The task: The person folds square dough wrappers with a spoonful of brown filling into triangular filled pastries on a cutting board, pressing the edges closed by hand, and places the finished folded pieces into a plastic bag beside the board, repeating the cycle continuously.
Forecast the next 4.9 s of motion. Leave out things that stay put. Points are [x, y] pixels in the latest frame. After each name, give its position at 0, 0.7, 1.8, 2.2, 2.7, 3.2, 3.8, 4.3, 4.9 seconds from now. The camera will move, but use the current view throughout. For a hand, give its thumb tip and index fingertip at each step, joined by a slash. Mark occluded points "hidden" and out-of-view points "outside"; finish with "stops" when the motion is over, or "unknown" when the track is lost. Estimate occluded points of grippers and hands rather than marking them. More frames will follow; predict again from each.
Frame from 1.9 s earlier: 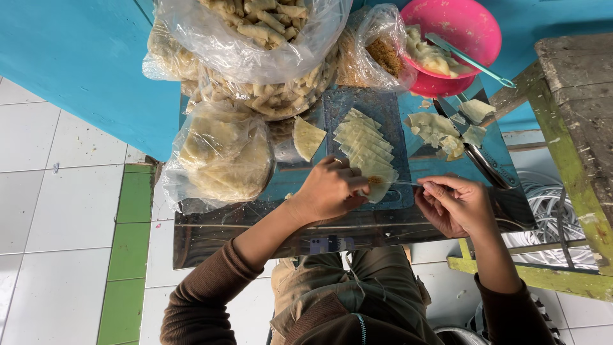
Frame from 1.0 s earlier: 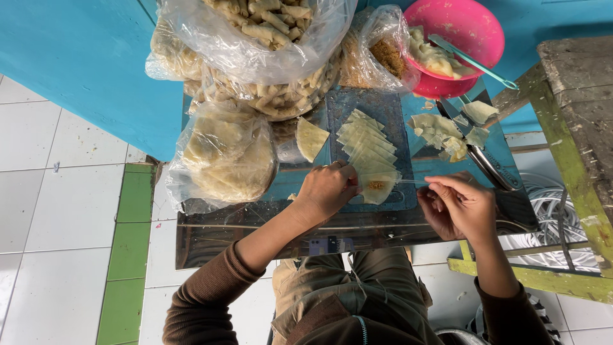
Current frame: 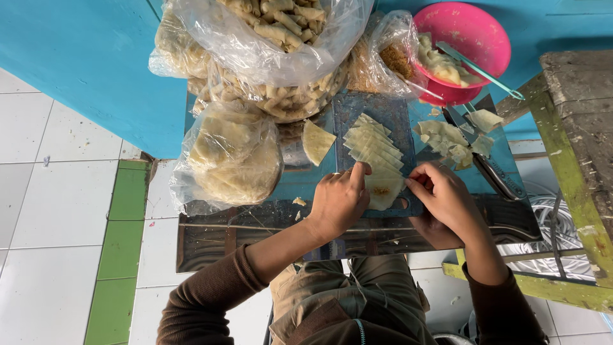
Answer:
thin dough wrapper: [383, 193] [383, 192] [383, 192] [383, 183] [382, 183] [382, 186] [382, 184] [380, 184] [383, 180]
left hand: [364, 191]/[365, 173] [363, 189]/[365, 169] [368, 205]/[373, 193] [372, 180]/[368, 177] [375, 188]/[372, 179] [375, 197]/[374, 187] [376, 186]/[376, 185] [377, 196]/[374, 185] [375, 180]/[371, 180]
right hand: [408, 184]/[414, 179] [403, 182]/[410, 179] [402, 192]/[394, 182] [392, 190]/[392, 178] [392, 184]/[391, 177] [392, 194]/[390, 178] [390, 185]/[389, 177] [393, 183]/[388, 178] [391, 179]/[390, 175]

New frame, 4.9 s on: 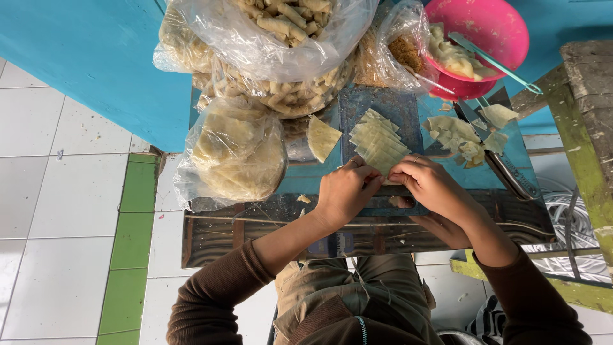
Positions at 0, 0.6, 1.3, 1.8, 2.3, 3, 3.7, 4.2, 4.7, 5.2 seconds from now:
clear plastic spoon: [430, 81] [430, 81] [430, 81] [430, 81] [430, 81] [430, 81] [430, 81] [423, 70] [438, 63] [435, 67]
thin dough wrapper: [388, 179] [385, 178] [383, 178] [385, 176] [380, 176] [380, 156] [439, 13] hidden hidden hidden
left hand: [381, 179]/[377, 179] [375, 178]/[377, 174] [381, 182]/[374, 176] [378, 176]/[373, 174] [374, 172]/[370, 169] [378, 171]/[361, 152] [375, 171]/[361, 163] [379, 174]/[360, 162] [381, 175]/[366, 172] [378, 175]/[370, 162]
right hand: [396, 178]/[395, 175] [393, 178]/[392, 171] [390, 174]/[392, 169] [388, 172]/[392, 169] [389, 175]/[390, 167] [407, 163]/[384, 148] [455, 29]/[463, 30] [425, 68]/[429, 67] [446, 68]/[446, 64] [443, 70]/[441, 68]

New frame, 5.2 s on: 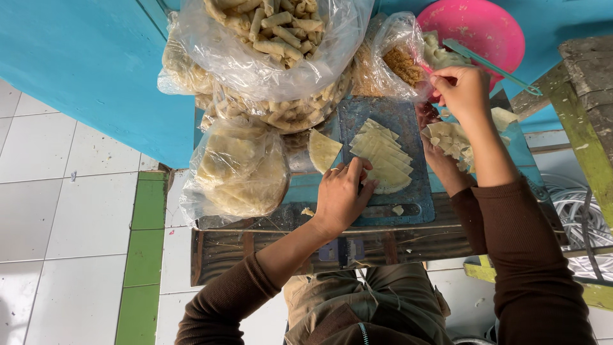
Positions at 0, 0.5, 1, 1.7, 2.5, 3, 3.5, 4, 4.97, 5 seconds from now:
clear plastic spoon: [425, 75] [430, 105] [401, 176] [403, 180] [426, 77] [438, 86] stops
left hand: [375, 182]/[366, 170] [381, 186]/[367, 166] [390, 189]/[368, 164] [387, 189]/[368, 163] [373, 185]/[369, 164] [374, 195]/[371, 170] [372, 183]/[373, 179] [375, 177]/[375, 173] [378, 171]/[369, 168] [377, 171]/[367, 168]
right hand: [433, 78]/[432, 75] [449, 113]/[444, 108] [417, 182]/[412, 173] [418, 184]/[415, 177] [437, 80]/[437, 73] [402, 181]/[411, 172] [393, 191]/[392, 175] [386, 180]/[391, 166] [388, 170]/[397, 164] [388, 169]/[397, 163]

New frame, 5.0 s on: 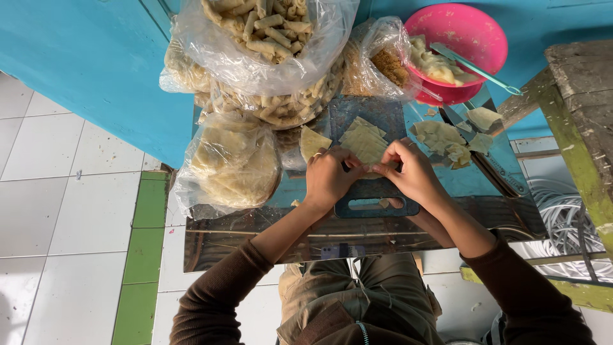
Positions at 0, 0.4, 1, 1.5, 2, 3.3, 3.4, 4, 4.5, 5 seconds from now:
clear plastic spoon: [420, 88] [420, 88] [420, 88] [420, 88] [420, 88] [408, 78] [412, 76] [410, 78] [411, 81] [414, 77]
thin dough wrapper: [370, 172] [370, 173] [370, 162] [367, 150] [406, 42] hidden hidden hidden hidden hidden
left hand: [364, 168]/[355, 166] [364, 172]/[360, 167] [363, 162]/[359, 158] [363, 164]/[349, 149] [363, 164]/[355, 159] [363, 169]/[350, 163] stops
right hand: [376, 167]/[384, 161] [376, 169]/[378, 163] [379, 164]/[380, 157] [384, 154]/[378, 144] [419, 51]/[428, 46] [417, 82]/[417, 77] [419, 81]/[419, 76] stops

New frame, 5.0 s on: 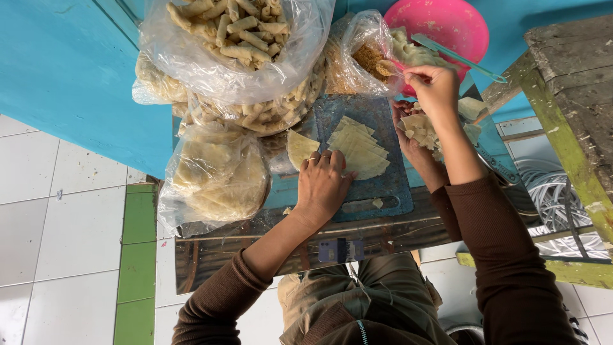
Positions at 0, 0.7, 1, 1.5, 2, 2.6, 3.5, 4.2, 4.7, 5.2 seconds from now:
clear plastic spoon: [397, 72] [383, 157] [379, 158] [376, 161] [370, 154] [369, 160] [374, 162] [373, 166] [414, 54] [396, 83]
thin dough wrapper: [369, 166] [365, 165] [364, 165] [365, 167] [364, 167] [362, 166] [357, 167] [356, 169] [364, 166] [364, 165]
left hand: [354, 174]/[339, 167] [355, 173]/[342, 162] [355, 172]/[343, 156] [354, 169]/[348, 158] [361, 176]/[349, 141] [367, 180]/[346, 140] [347, 166]/[339, 137] [335, 156]/[341, 136] [356, 169]/[340, 155] [355, 171]/[342, 163]
right hand: [407, 76]/[406, 70] [400, 164]/[394, 157] [395, 162]/[393, 154] [402, 165]/[394, 157] [391, 152]/[387, 148] [388, 155]/[386, 152] [393, 162]/[387, 159] [390, 165]/[384, 161] [425, 54]/[424, 50] [385, 161]/[396, 155]

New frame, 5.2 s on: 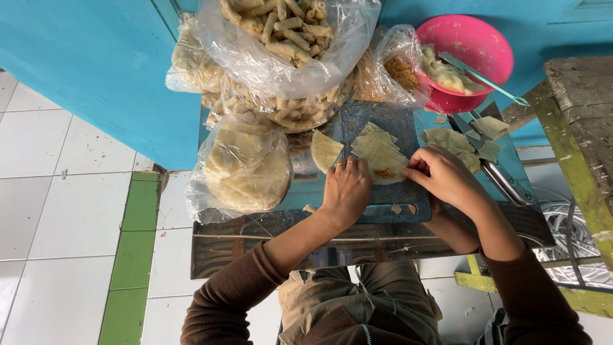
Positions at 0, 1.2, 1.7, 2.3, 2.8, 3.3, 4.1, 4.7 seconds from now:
left hand: [373, 179]/[361, 169] [374, 191]/[369, 167] [367, 185]/[375, 171] [377, 165]/[376, 163] [378, 170]/[374, 165] [381, 170]/[373, 167] [374, 169]/[372, 166] [375, 165]/[369, 164]
right hand: [404, 171]/[415, 166] [397, 181]/[394, 169] [393, 183]/[391, 175] [386, 170]/[393, 162] [392, 169]/[394, 163] [393, 168]/[393, 164] [389, 166]/[396, 160] [389, 167]/[389, 162]

